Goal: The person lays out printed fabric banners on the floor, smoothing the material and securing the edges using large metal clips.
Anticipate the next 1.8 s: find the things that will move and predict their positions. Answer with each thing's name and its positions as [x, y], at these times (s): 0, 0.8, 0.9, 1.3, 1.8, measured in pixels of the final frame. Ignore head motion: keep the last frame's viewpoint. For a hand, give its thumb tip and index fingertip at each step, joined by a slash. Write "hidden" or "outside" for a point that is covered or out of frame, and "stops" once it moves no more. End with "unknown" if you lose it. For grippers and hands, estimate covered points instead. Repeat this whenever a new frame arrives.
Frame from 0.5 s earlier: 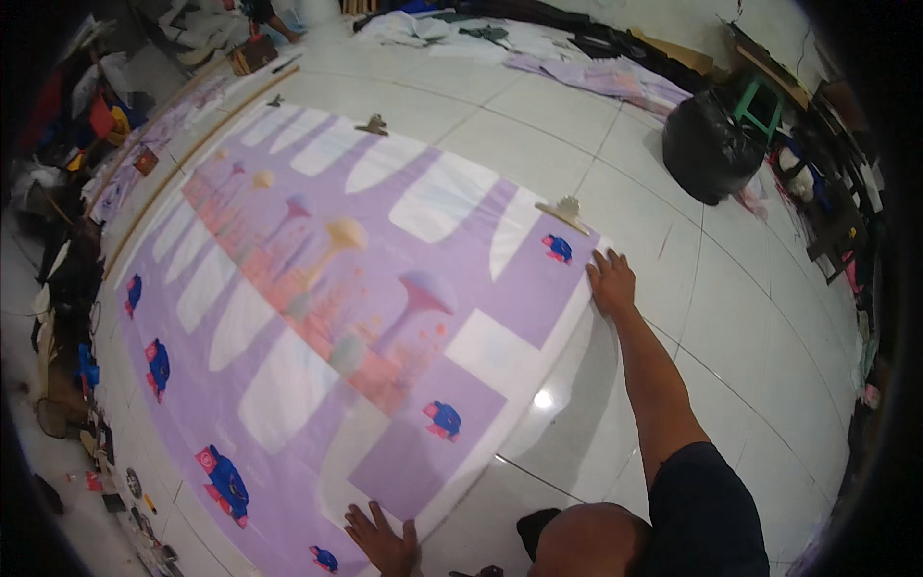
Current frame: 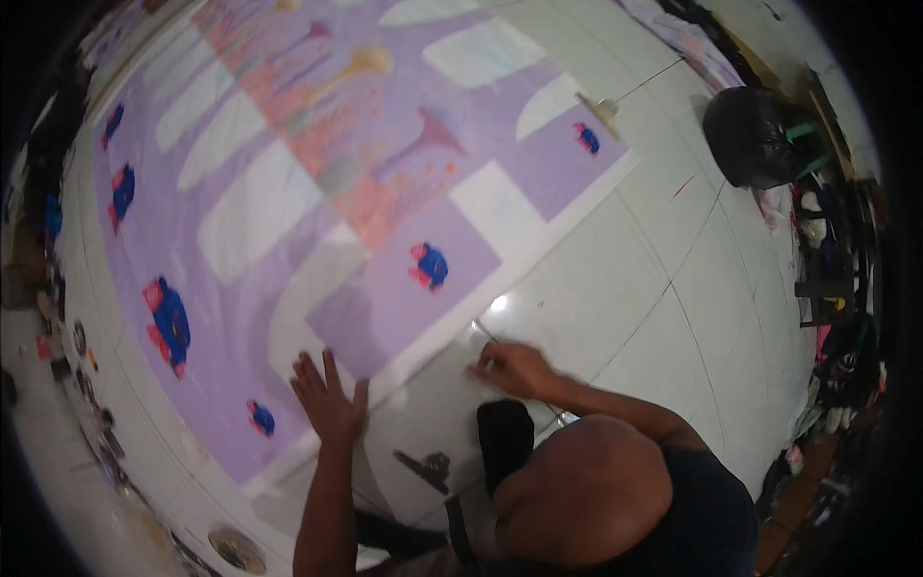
large metal bulldog clip: [427, 469] [418, 466] [420, 446] [429, 429] [430, 348]
right hand: [477, 366]/[493, 358] [446, 463]/[447, 454] [448, 447]/[451, 433] [449, 425]/[460, 423] [450, 360]/[449, 370]

